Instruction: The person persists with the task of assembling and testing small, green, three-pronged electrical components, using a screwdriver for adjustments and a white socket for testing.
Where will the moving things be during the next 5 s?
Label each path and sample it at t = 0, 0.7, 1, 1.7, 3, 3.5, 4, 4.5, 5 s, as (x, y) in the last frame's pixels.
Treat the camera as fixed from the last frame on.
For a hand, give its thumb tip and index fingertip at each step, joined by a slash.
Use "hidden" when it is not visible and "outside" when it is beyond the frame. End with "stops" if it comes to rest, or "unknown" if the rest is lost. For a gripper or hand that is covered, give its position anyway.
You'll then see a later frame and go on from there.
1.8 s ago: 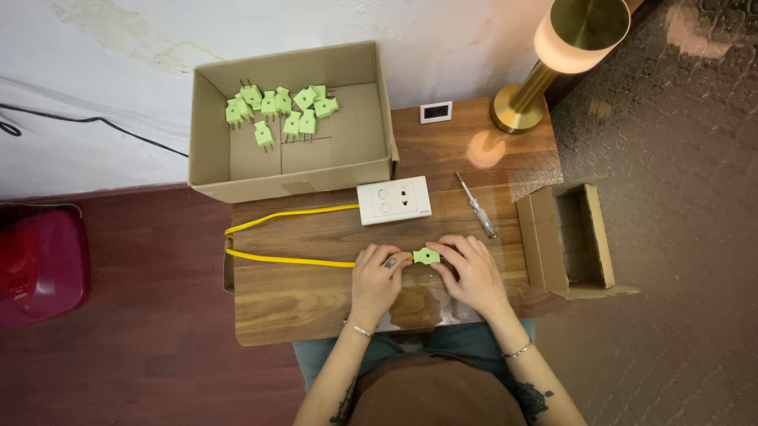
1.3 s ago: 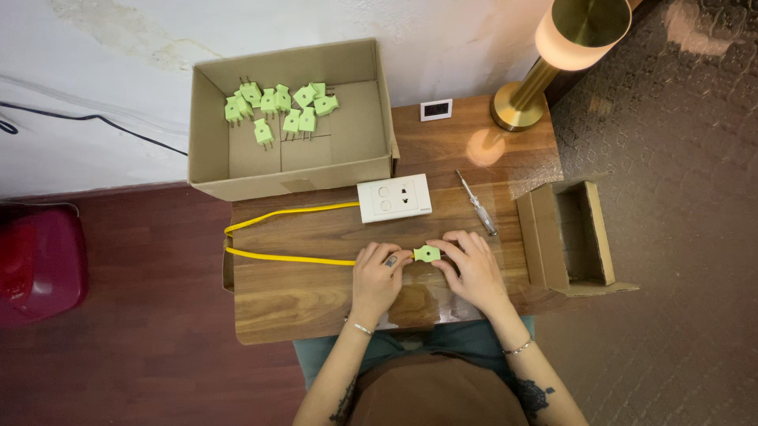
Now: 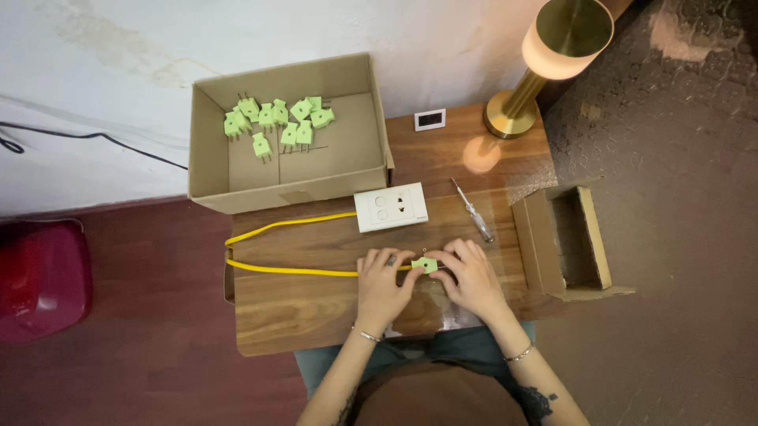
left hand: (423, 270)/(414, 261) (429, 273)/(422, 261) (425, 272)/(424, 266) (412, 274)/(426, 271) (423, 254)/(422, 255) (418, 260)/(418, 253) (423, 273)/(427, 265) (421, 274)/(427, 264) (421, 277)/(423, 270)

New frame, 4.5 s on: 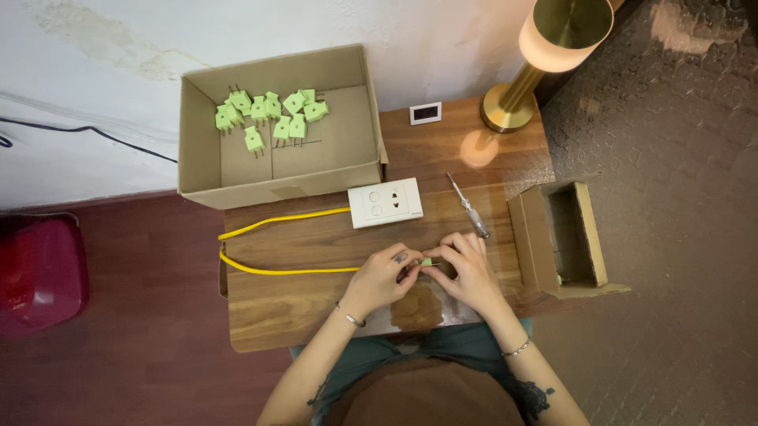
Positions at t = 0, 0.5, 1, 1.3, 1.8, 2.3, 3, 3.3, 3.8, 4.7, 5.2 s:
light green plug: (424, 263) (421, 261) (422, 261) (421, 262) (425, 269) (417, 254) (416, 237) (417, 236) (418, 237) (422, 238) (424, 240)
left hand: (415, 271)/(421, 262) (415, 274)/(417, 268) (407, 274)/(418, 266) (409, 278)/(417, 266) (413, 279)/(419, 270) (411, 269)/(413, 254) (415, 247)/(414, 236) (416, 247)/(415, 236) (418, 249)/(417, 238) stops
right hand: (425, 270)/(427, 257) (425, 270)/(428, 258) (425, 271)/(425, 253) (425, 275)/(424, 253) (427, 283)/(426, 261) (439, 257)/(432, 244) (435, 249)/(436, 246) (431, 252)/(432, 248) (435, 249)/(438, 251) (442, 247)/(438, 250) (434, 251)/(433, 251)

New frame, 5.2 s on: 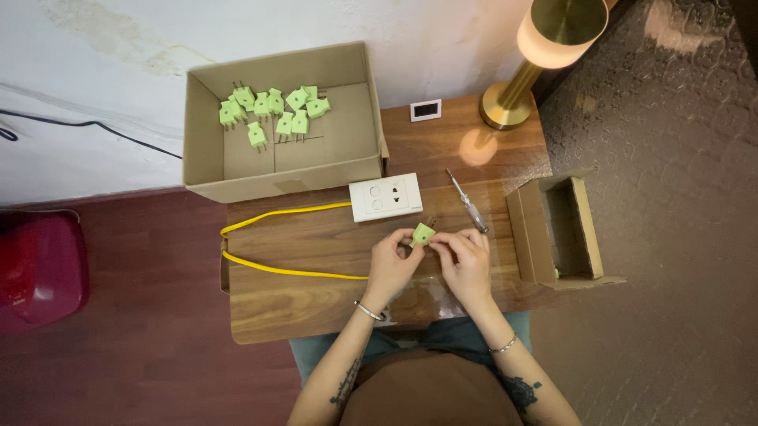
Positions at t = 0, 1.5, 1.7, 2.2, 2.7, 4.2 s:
clear-handled tester screwdriver: (467, 201) (467, 201) (467, 201) (466, 201) (465, 224) (448, 245)
right hand: (433, 244)/(432, 243) (426, 246)/(436, 241) (437, 235)/(441, 232) (470, 219)/(479, 211) (466, 234)/(474, 231) (453, 254)/(461, 245)

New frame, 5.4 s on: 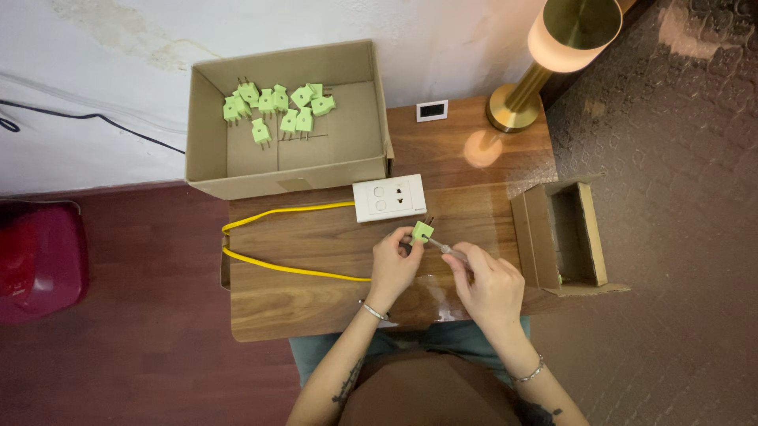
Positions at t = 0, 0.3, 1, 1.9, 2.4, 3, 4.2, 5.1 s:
right hand: (449, 258)/(456, 252) (460, 260)/(460, 238) (458, 261)/(455, 248) (464, 257)/(465, 234) (460, 259)/(460, 241) (453, 256)/(461, 258) stops

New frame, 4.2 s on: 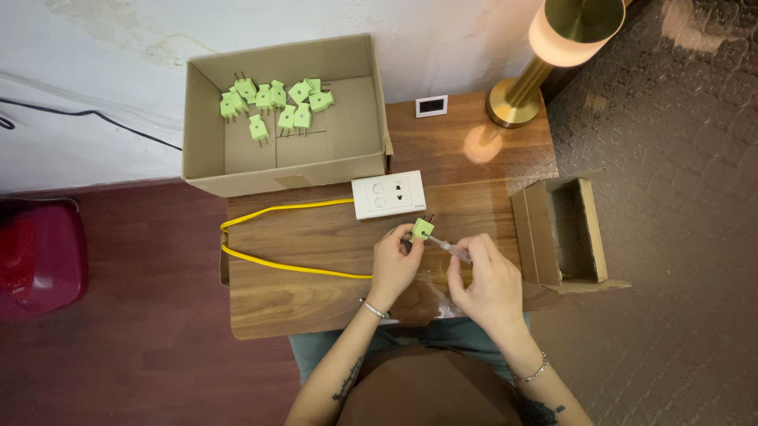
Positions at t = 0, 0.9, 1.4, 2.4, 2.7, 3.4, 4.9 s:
clear-handled tester screwdriver: (450, 247) (450, 248) (456, 248) (455, 248) (456, 252) (457, 252) (478, 222)
right hand: (456, 261)/(457, 255) (456, 260)/(457, 255) (456, 254)/(470, 255) (452, 254)/(468, 255) (454, 259)/(461, 251) (457, 255)/(462, 254) (478, 229)/(487, 230)

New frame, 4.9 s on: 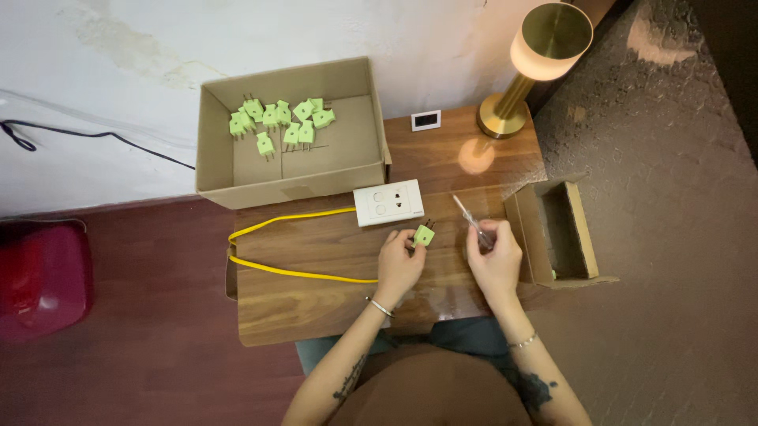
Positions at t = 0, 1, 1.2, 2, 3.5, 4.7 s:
light green plug: (423, 235) (423, 235) (423, 235) (416, 210) (399, 194) (397, 194)
clear-handled tester screwdriver: (473, 221) (459, 205) (457, 203) (457, 194) stops
yellow electrical cable: (297, 275) (297, 273) (297, 274) (304, 250) (299, 230) (299, 228)
left hand: (421, 245)/(418, 236) (421, 246)/(419, 237) (422, 246)/(420, 237) (414, 246)/(423, 233) (384, 209)/(373, 189) (384, 210)/(375, 192)
right hand: (473, 230)/(482, 230) (461, 223)/(469, 211) (457, 231)/(456, 221) (422, 213)/(411, 204) (391, 203)/(393, 188) (390, 203)/(394, 186)

